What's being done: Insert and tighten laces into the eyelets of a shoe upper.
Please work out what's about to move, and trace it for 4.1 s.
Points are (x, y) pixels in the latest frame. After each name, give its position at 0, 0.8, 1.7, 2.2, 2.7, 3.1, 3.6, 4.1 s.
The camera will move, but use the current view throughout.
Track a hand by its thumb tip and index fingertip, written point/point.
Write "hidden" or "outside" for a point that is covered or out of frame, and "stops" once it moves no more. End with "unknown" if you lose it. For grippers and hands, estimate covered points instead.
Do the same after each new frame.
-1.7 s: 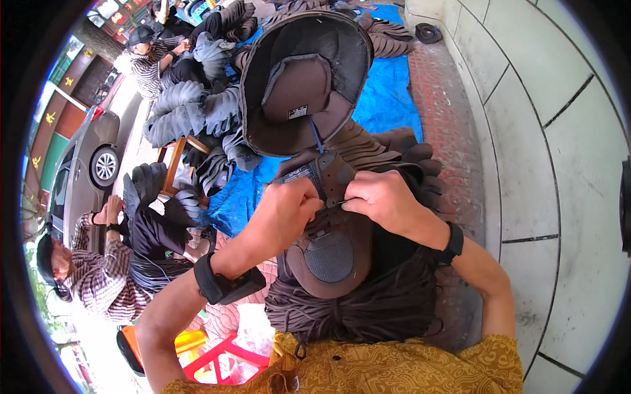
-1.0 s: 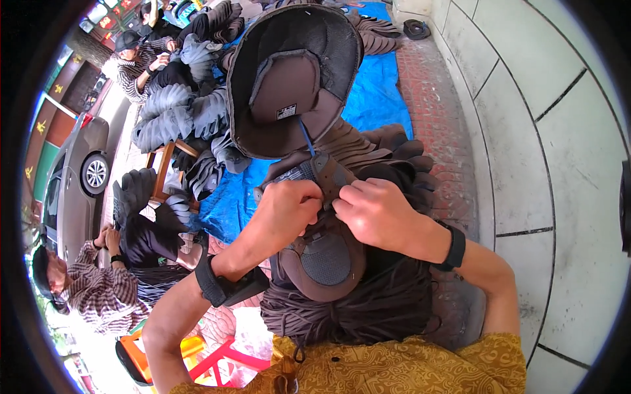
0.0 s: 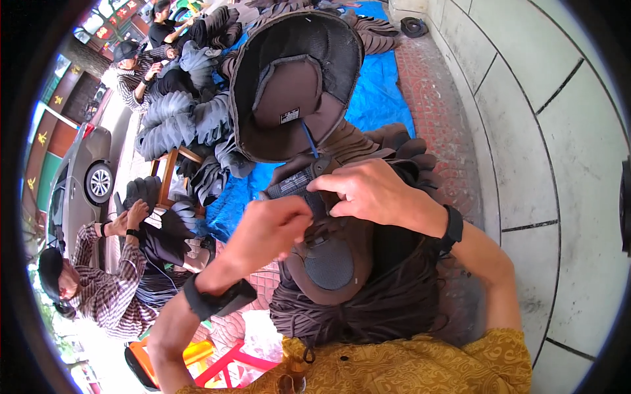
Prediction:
dark brown shoelace: (317, 227) (313, 207) (320, 217) (322, 220) (323, 216) (322, 214) (324, 215) (321, 209)
left hand: (300, 219)/(302, 223) (165, 241)/(164, 231) (282, 235)/(282, 213) (286, 228)/(287, 219) (300, 222)/(297, 212) (291, 223)/(291, 214) (297, 236)/(299, 228) (289, 230)/(293, 210)
right hand: (337, 207)/(319, 185) (395, 124)/(393, 120) (376, 177)/(369, 170) (373, 168)/(370, 163) (380, 175)/(377, 172) (386, 170)/(386, 168) (388, 176)/(387, 173) (384, 192)/(386, 189)

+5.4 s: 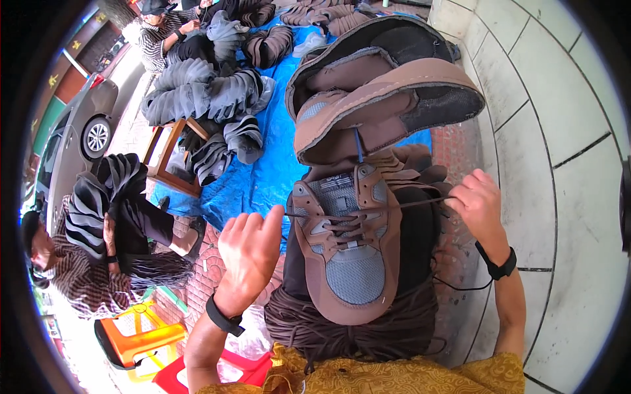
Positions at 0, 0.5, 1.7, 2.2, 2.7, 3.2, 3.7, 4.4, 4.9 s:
dark brown shoelace: (346, 219) (345, 220) (359, 223) (343, 222) (347, 225) (340, 221) (336, 221) (350, 219) (343, 227)
left hand: (268, 227)/(273, 216) (201, 180)/(212, 167) (250, 193)/(257, 187) (301, 240)/(314, 226) (290, 243)/(296, 241) (314, 223)/(314, 214) (313, 231)/(314, 222) (312, 232)/(315, 216) (320, 225)/(309, 231)
right hand: (450, 198)/(455, 194) (491, 154)/(488, 141) (468, 160)/(462, 149) (352, 212)/(331, 189) (353, 219)/(335, 200) (349, 213)/(339, 185) (342, 216)/(326, 193) (377, 198)/(366, 176) (382, 211)/(371, 193)

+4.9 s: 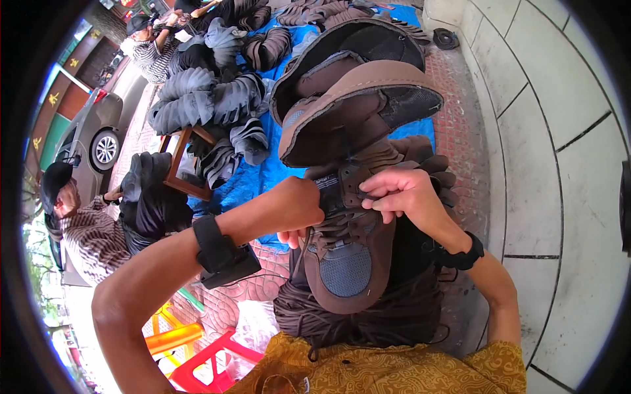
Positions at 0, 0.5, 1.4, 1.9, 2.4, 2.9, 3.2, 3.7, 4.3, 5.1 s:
brown and gray shoe upper: (343, 234) (347, 237) (344, 237) (346, 237) (349, 237) (352, 236) (355, 237) (351, 238) (349, 238) (356, 234)
dark brown shoelace: (340, 221) (348, 219) (342, 219) (339, 218) (340, 216) (344, 213) (350, 213) (343, 215) (346, 228) (355, 213)
left hand: (320, 220)/(310, 225) (336, 195)/(331, 189) (317, 195)/(317, 192) (318, 205)/(318, 199) (317, 204)/(314, 200) (326, 204)/(327, 201) (339, 206)/(342, 199) (324, 201)/(317, 179) (336, 206)/(344, 188) (350, 193)/(347, 169)
right hand: (377, 204)/(365, 187) (369, 206)/(360, 191) (362, 200)/(356, 189) (336, 180)/(334, 171) (337, 181)/(335, 172) (341, 180)/(335, 172) (345, 181)/(338, 173) (346, 183)/(342, 175) (353, 199)/(358, 201) (393, 172)/(397, 172)

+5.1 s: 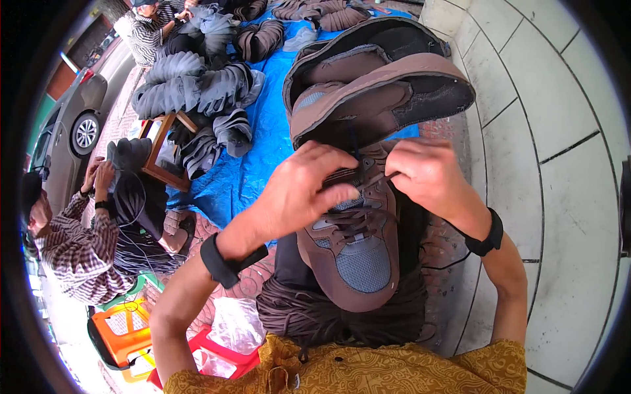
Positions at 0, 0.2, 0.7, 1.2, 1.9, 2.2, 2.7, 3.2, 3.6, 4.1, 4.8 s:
dark brown shoelace: (355, 209) (355, 205) (347, 215) (350, 214) (353, 220) (354, 219) (348, 219) (347, 214) (346, 223) stops
left hand: (350, 188)/(348, 164) (356, 194)/(356, 182) (346, 183)/(337, 190) (351, 192)/(341, 203) (351, 190)/(352, 198) (349, 195)/(351, 199) (345, 201)/(338, 207) (333, 183)/(340, 187) (321, 172)/(323, 155) (332, 196)/(323, 182) (330, 210)/(340, 190)
right hand: (395, 170)/(400, 170) (380, 179)/(379, 173) (376, 202)/(381, 191) (370, 202)/(383, 197) (375, 208)/(380, 204) (371, 199)/(382, 198) (369, 194)/(355, 170) (351, 205)/(358, 196) (351, 208)/(355, 193) (345, 211)/(341, 201) (366, 211)/(370, 209)

